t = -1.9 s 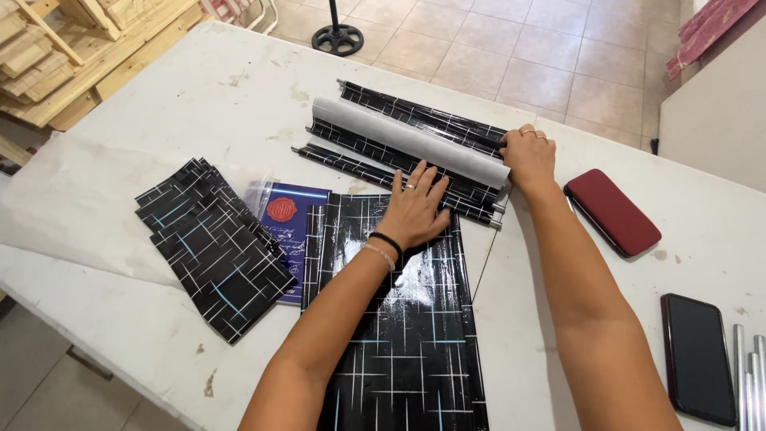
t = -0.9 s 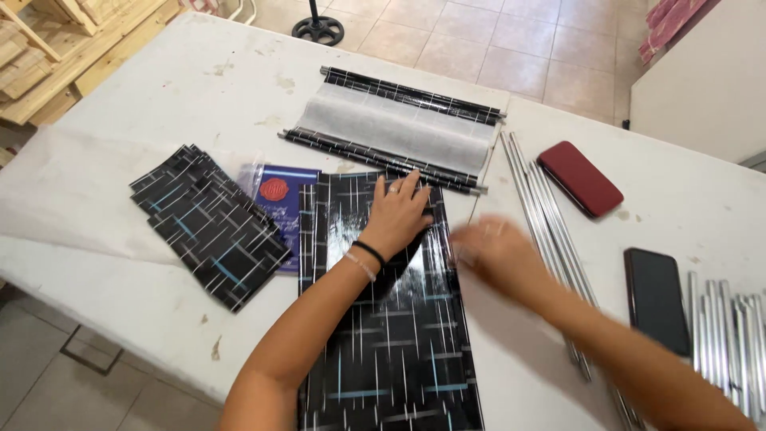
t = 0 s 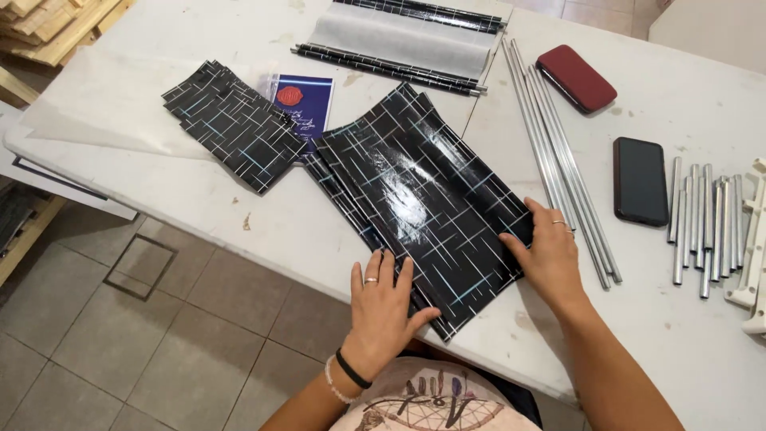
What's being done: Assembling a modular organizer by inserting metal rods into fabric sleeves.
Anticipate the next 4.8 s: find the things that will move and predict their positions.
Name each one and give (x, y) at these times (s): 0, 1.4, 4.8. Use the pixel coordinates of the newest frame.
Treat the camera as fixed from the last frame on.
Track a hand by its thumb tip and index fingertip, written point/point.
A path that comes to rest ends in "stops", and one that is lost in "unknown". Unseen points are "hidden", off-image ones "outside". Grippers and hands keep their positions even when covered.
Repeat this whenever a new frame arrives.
black patterned fabric panel: (431, 206) (423, 205) (394, 167)
stack of black patterned fabric panels: (365, 221) (396, 251) (396, 251)
left hand: (441, 309)/(407, 257) (520, 246)/(531, 217) (494, 162)/(496, 147)
right hand: (504, 235)/(527, 201) (547, 221)/(562, 217) unknown

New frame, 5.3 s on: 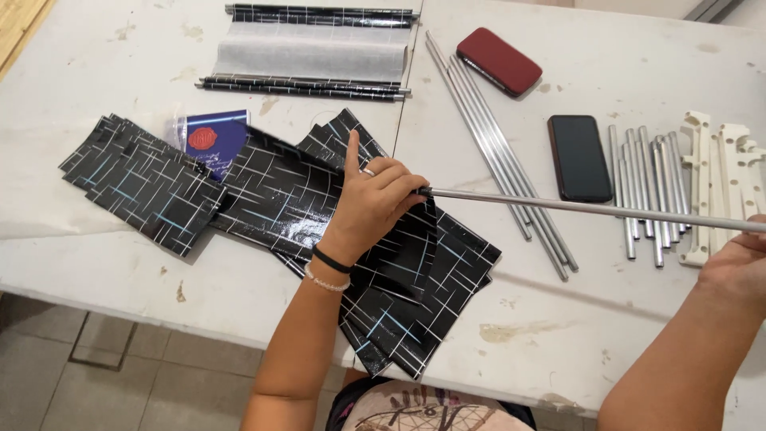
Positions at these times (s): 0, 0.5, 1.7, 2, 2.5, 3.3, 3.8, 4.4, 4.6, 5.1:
black patterned fabric panel: (321, 210) (276, 168) (314, 219) (324, 227) (348, 239) (365, 243) (364, 234) (355, 229) stops
long metal rod: hidden (595, 239) (551, 307) (506, 303) (473, 318) (469, 327) hidden hidden hidden hidden
long metal rod: hidden hidden hidden hidden hidden hidden (484, 150) (487, 140) (485, 139) (636, 168)
left hand: (428, 191)/(424, 182) (416, 177)/(414, 175) (410, 295)/(405, 279) (419, 297)/(426, 285) (439, 315)/(448, 305) (446, 322)/(453, 313) (470, 340)/(449, 304) (486, 228)/(488, 202) (477, 227)/(487, 204) (476, 209)/(480, 209)

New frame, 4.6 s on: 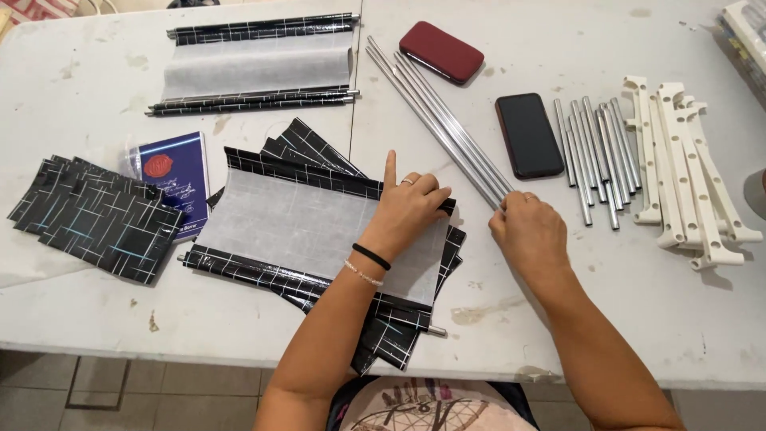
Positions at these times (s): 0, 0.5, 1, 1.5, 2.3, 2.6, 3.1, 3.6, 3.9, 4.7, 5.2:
black patterned fabric panel: (321, 233) (321, 236) (308, 232) (307, 232) (308, 233) (307, 233) (306, 234) (307, 250) (307, 252) (313, 246) (313, 246)
long metal rod: (433, 126) (576, 135) (588, 182) (599, 208) (593, 208) (592, 207) (591, 199) (452, 188) (453, 201) (450, 215) (449, 217)
left hand: (441, 214)/(447, 190) (436, 197)/(439, 196) (408, 182)/(408, 175) (425, 207)/(420, 182) (421, 202)/(422, 189) (421, 203)/(423, 190) (422, 200)/(421, 190) (432, 191)/(428, 181) (438, 196)/(433, 194) (433, 196)/(434, 210) (435, 199)/(434, 214)
right hand: (500, 214)/(509, 211) (739, 177)/(727, 169) outside/(748, 227) outside outside/(764, 245) outside outside/(747, 223) (570, 173)/(573, 186) (499, 199)/(502, 198) (461, 213)/(465, 214) (459, 215)/(462, 215)

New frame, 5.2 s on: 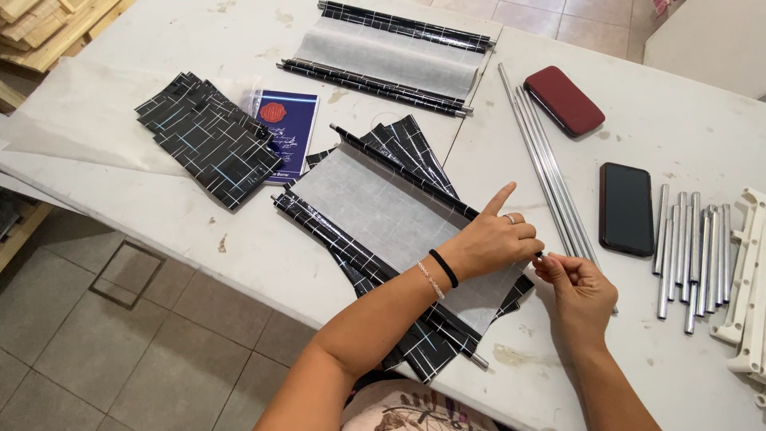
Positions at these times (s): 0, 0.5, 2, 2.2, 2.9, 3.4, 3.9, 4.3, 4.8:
black patterned fabric panel: (401, 233) (400, 234) (388, 49) (386, 61) (383, 67) (383, 67) (383, 67) (375, 58) (386, 50)
black patterned fabric panel: (426, 345) (426, 345) (426, 345) (426, 345) (424, 239) (422, 216) (422, 257) (414, 253) (414, 253)
left hand: (528, 235)/(522, 248) (538, 247)/(538, 237) (381, 77)/(381, 82) (384, 84)/(384, 82) (418, 154)/(419, 152) (343, 247)/(341, 245) (394, 170)/(398, 144) (433, 120)/(422, 89) (427, 116)/(419, 90)
right hand: (547, 258)/(548, 259) (535, 254)/(540, 240) (490, 31)/(485, 19) (477, 57)/(491, 34) (507, 254)/(516, 252) (501, 345)/(504, 338) (467, 161)/(469, 154) (440, 90)/(444, 77) (479, 18)/(478, 5)

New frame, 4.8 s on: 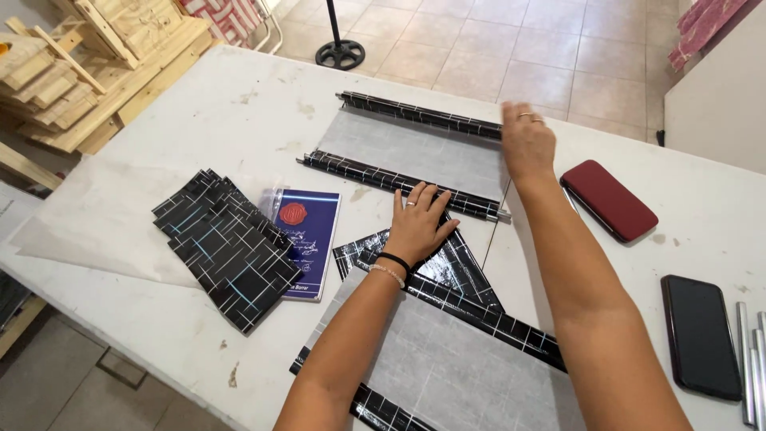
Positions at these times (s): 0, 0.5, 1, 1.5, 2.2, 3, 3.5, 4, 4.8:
black patterned fabric panel: (449, 371) (449, 371) (449, 371) (436, 363) (414, 374) (420, 375) (422, 376) (428, 382) (422, 385)
long metal rod: hidden hidden hidden (607, 293) (594, 281) hidden hidden (750, 419) (746, 424)
left hand: (459, 221)/(449, 192) (458, 221)/(448, 192) (459, 220)/(450, 193) (526, 325)/(533, 309) (565, 372)/(562, 364) (579, 409)/(567, 353) (584, 414)/(570, 356) (590, 405)/(579, 365) (600, 415)/(549, 376)
right hand: (510, 120)/(509, 107) (504, 149)/(526, 129) (499, 156)/(530, 124) (660, 334)/(672, 314) (633, 391)/(648, 391) unknown

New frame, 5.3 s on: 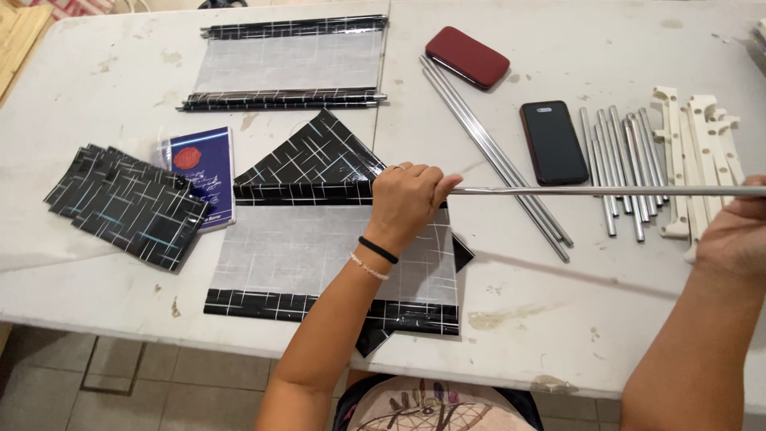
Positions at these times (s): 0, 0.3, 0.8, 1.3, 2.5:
black patterned fabric panel: (335, 254) (338, 261) (356, 258) (367, 251) (342, 246)
long metal rod: (580, 195) (565, 193) (537, 187) (514, 210) hidden
left hand: (460, 180)/(432, 194) (482, 190)/(451, 195) (510, 183)/(470, 205) (530, 202)/(489, 218) (453, 316)/(449, 289)

